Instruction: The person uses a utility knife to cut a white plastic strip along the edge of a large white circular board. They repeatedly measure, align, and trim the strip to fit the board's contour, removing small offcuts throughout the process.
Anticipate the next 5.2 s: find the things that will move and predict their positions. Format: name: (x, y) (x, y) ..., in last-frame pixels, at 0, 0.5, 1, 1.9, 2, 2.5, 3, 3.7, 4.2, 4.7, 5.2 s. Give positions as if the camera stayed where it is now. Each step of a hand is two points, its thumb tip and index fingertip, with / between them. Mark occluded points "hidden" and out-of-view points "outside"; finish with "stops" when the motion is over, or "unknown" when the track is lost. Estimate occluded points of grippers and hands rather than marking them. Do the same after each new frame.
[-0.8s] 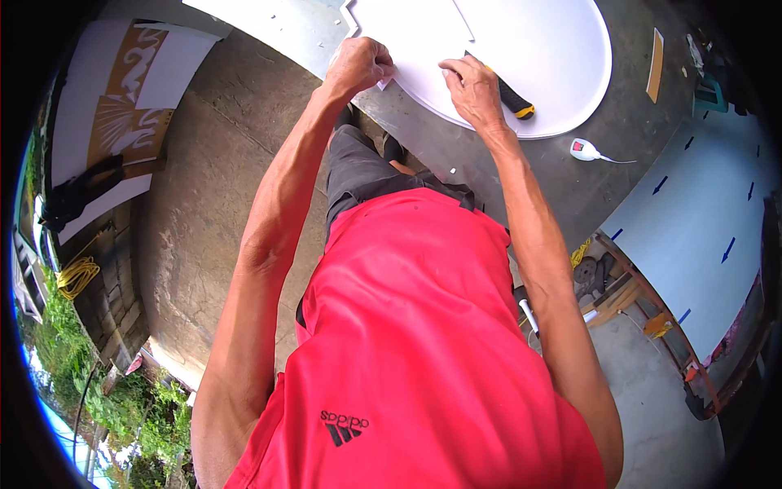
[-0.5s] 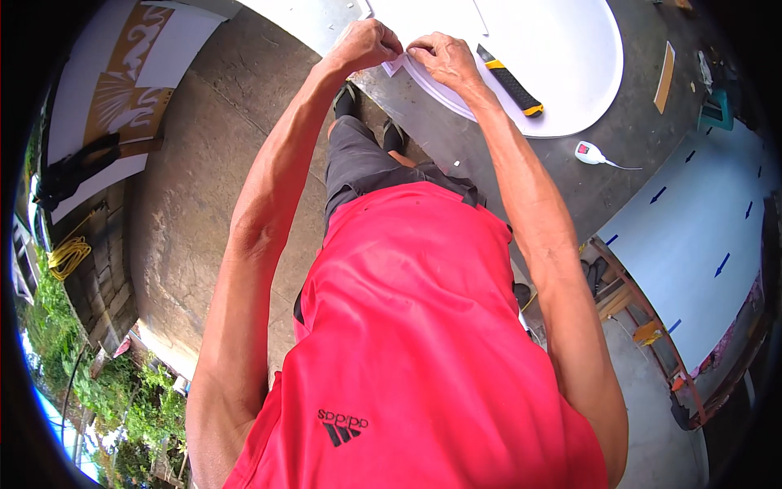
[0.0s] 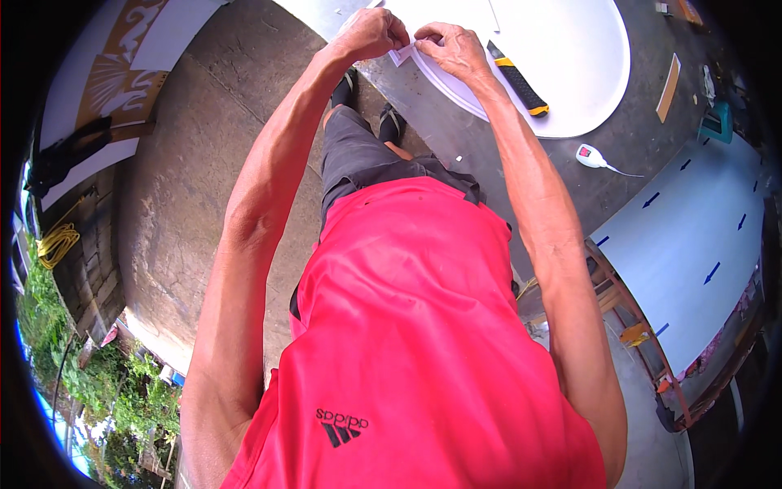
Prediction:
left hand: (392, 38)/(398, 40) (396, 40)/(399, 38) (398, 39)/(399, 38) (399, 45)/(395, 42) (400, 47)/(394, 42) (401, 48)/(396, 43) (402, 45)/(398, 41) (397, 46)/(396, 41) (398, 47)/(397, 42) (401, 51)/(404, 43) (397, 53)/(402, 47)
right hand: (418, 43)/(417, 36) (419, 40)/(418, 35) (418, 41)/(416, 35) (417, 41)/(411, 36) (415, 41)/(409, 37) (420, 38)/(414, 33) (416, 41)/(412, 34) (414, 40)/(410, 33) (427, 41)/(415, 39) (467, 37)/(450, 44) (614, 481)/outside

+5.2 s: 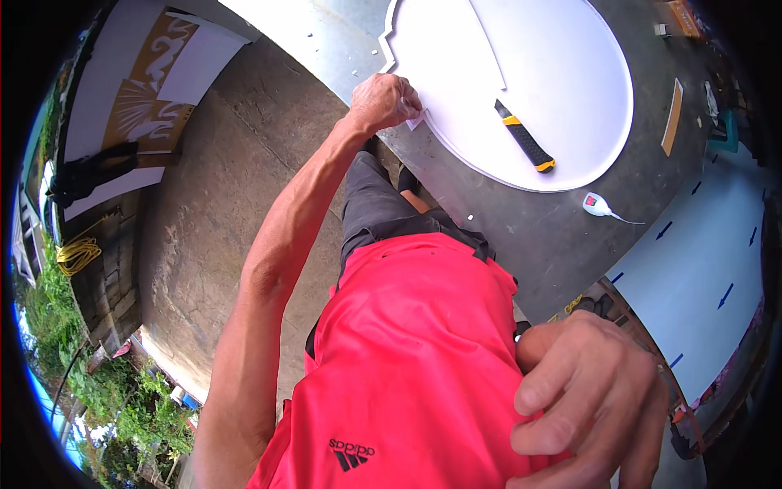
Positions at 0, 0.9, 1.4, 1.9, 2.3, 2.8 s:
black and yellow utility knife: (524, 138) (523, 137) (486, 125) (461, 131) stops
right hand: outside (514, 152)/(528, 124) (489, 139)/(491, 123) (461, 142)/(470, 131) stops

